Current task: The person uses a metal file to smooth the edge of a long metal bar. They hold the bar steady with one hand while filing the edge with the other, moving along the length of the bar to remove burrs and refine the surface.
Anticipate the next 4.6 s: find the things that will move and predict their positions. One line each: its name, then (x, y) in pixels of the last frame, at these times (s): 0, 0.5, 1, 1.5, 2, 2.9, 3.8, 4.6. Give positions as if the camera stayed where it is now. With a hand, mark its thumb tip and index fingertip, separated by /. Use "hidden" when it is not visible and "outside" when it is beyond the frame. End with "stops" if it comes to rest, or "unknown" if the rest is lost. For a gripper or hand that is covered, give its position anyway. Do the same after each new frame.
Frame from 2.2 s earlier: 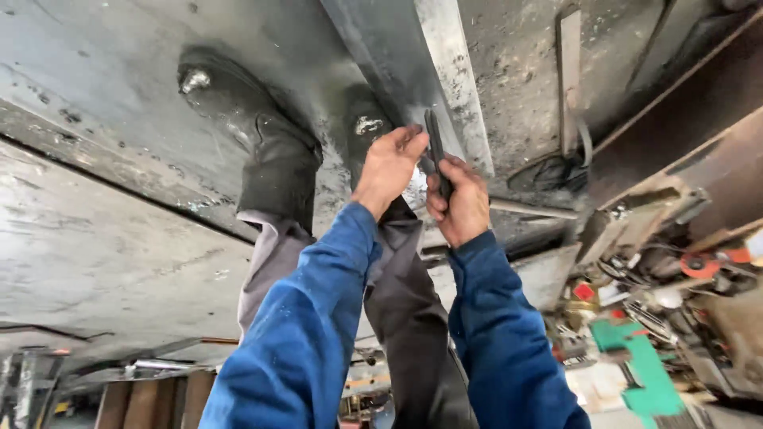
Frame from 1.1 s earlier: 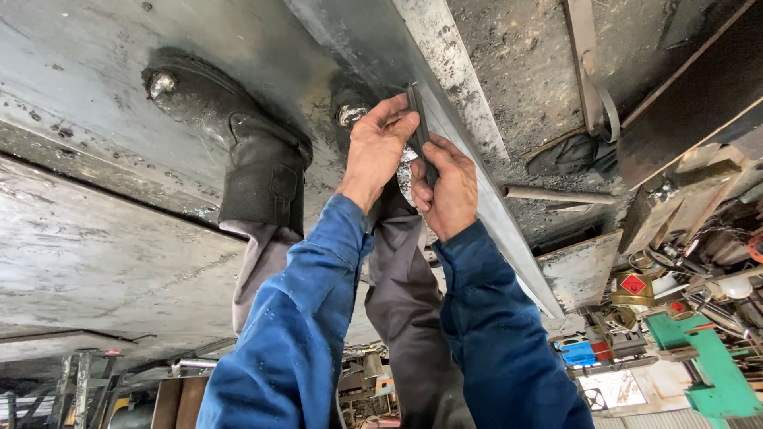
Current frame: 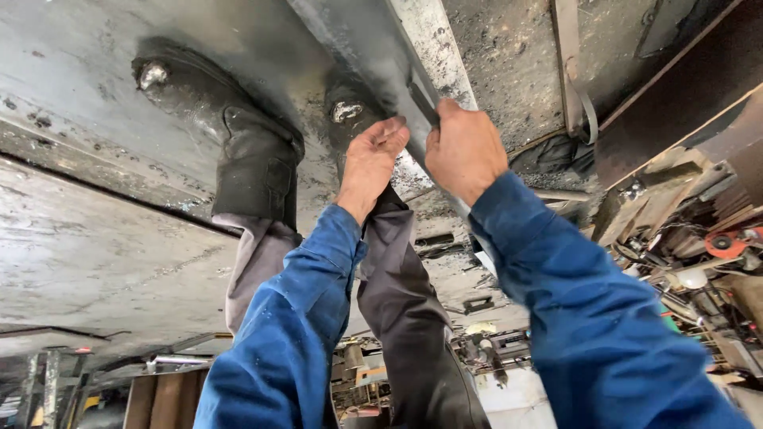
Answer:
dark metal file: (426, 107) (411, 106) (429, 196) outside outside outside outside outside
left hand: (406, 131)/(402, 120) (348, 149)/(347, 138) (71, 192)/(88, 173) outside outside outside outside outside
right hand: (436, 134)/(438, 116) (416, 138)/(419, 107) (432, 223)/(442, 214) outside outside outside outside outside

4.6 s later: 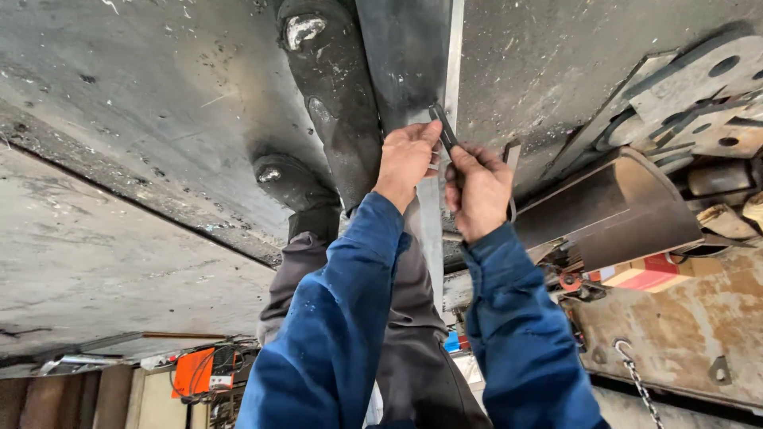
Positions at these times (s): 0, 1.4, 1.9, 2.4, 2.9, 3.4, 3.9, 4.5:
dark metal file: (447, 137) outside outside outside outside outside outside outside
left hand: (435, 126)/(438, 133) outside outside outside outside outside outside outside
right hand: (461, 150)/(458, 150) outside outside outside outside outside outside outside

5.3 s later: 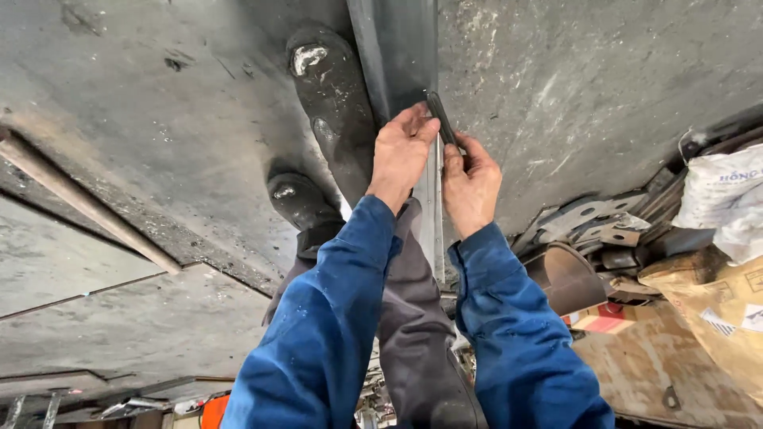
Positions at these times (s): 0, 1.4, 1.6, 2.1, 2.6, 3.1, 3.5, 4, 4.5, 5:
dark metal file: (444, 125) (444, 116) (444, 115) (440, 106) (437, 117) (436, 122) (435, 127) (436, 126) (437, 123) (450, 112)
right hand: (453, 151)/(452, 137) (455, 139)/(450, 127) (454, 137)/(452, 120) (452, 124)/(457, 123) (439, 163)/(447, 128) (440, 162)/(444, 137) (438, 161)/(442, 133) (438, 157)/(442, 128) (441, 155)/(445, 126) (456, 133)/(456, 114)

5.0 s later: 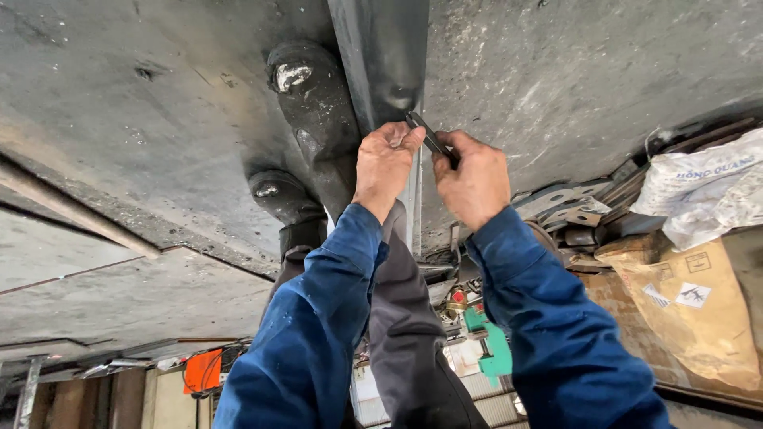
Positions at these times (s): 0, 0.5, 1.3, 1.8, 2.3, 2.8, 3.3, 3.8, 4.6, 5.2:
dark metal file: (432, 138) (412, 131) (422, 152) (444, 35) outside outside outside outside outside outside
left hand: (423, 131)/(412, 128) (413, 137)/(414, 129) (383, 147)/(385, 134) (411, 26)/(409, 22) outside outside outside outside outside outside
right hand: (436, 160)/(437, 141) (415, 153)/(414, 147) (431, 158)/(431, 152) (444, 86)/(456, 37) outside outside outside outside outside outside

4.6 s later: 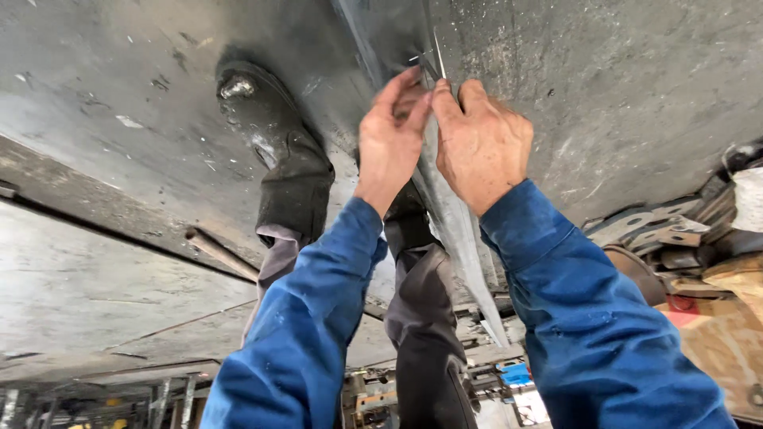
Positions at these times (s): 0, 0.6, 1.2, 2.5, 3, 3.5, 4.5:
left hand: (430, 98)/(415, 66) (414, 43)/outside (417, 45)/outside (433, 86)/(424, 68) (434, 84)/(426, 67) (428, 91)/(428, 78) (446, 81)/(445, 93)
right hand: (453, 114)/(445, 84) (453, 113)/(451, 83) (453, 116)/(450, 84) (463, 126)/(451, 91) (463, 123)/(450, 91) (454, 113)/(445, 92) (434, 149)/(441, 104)

